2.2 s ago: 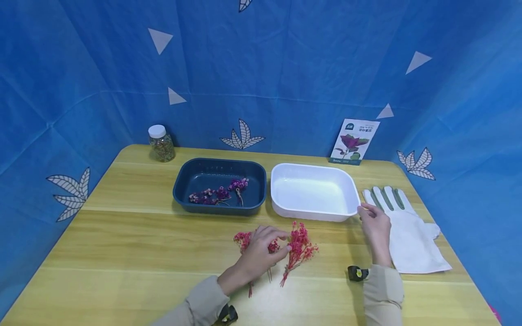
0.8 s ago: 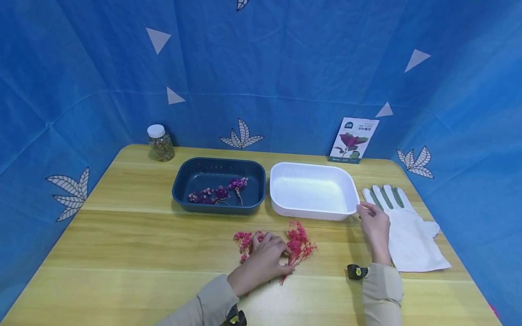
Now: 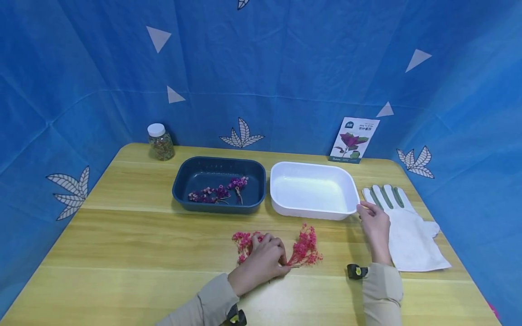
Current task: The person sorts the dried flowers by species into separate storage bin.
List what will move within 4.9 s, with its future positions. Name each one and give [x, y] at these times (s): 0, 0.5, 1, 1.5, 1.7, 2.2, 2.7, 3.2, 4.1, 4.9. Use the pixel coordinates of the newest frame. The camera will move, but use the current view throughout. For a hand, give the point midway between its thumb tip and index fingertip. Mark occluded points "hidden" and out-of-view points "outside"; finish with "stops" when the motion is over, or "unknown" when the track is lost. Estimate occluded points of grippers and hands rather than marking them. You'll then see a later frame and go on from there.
pink dried flower sprig: [304, 249] [313, 246] [316, 226] [303, 192] [302, 183] [302, 179] [300, 187] stops
left hand: [289, 268] [296, 262] [300, 247] [293, 214] [292, 203] [292, 195] [294, 192] [292, 192] [265, 217] [255, 249]

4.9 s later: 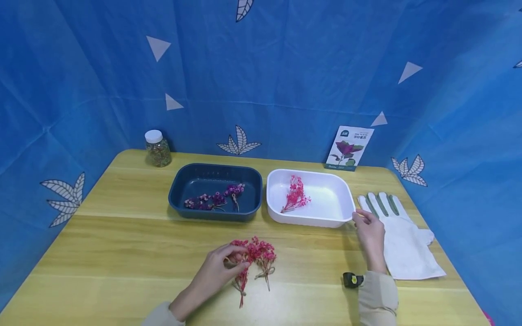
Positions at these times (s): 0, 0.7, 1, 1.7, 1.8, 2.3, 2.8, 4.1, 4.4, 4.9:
long pink dried flower bunch: [243, 260] [243, 261] [243, 259] [243, 252] [242, 249] [243, 228] [267, 205] [287, 187] stops
left hand: [251, 257] [247, 268] [247, 271] [242, 266] [241, 263] [243, 243] [264, 221] [287, 193] stops

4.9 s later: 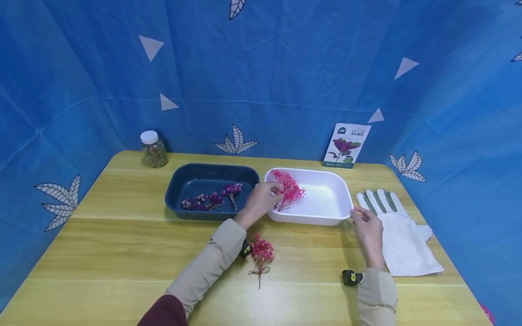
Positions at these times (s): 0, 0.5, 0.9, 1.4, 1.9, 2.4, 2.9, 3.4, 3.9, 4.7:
twine-tied pink dried flower bunch: [261, 254] [261, 254] [261, 254] [261, 254] [261, 254] [261, 255] [263, 253] [275, 241] [286, 215] [301, 190]
left hand: [283, 193] [269, 205] [265, 221] [265, 235] [265, 246] [265, 255] [265, 251] [273, 241] [284, 217] [300, 195]

